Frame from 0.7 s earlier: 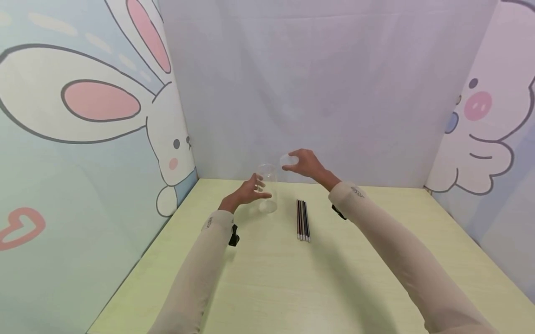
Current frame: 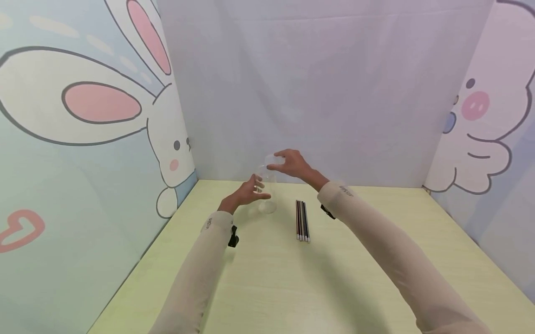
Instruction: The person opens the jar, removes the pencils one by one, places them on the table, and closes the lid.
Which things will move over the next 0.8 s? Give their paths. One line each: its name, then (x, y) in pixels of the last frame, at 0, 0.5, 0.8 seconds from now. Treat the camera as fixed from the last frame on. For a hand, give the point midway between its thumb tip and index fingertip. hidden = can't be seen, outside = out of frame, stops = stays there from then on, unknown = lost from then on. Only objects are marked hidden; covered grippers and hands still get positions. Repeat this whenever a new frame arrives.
translucent round jar lid: (274, 161) (266, 168) (266, 169)
right hand: (271, 161) (261, 167) (262, 169)

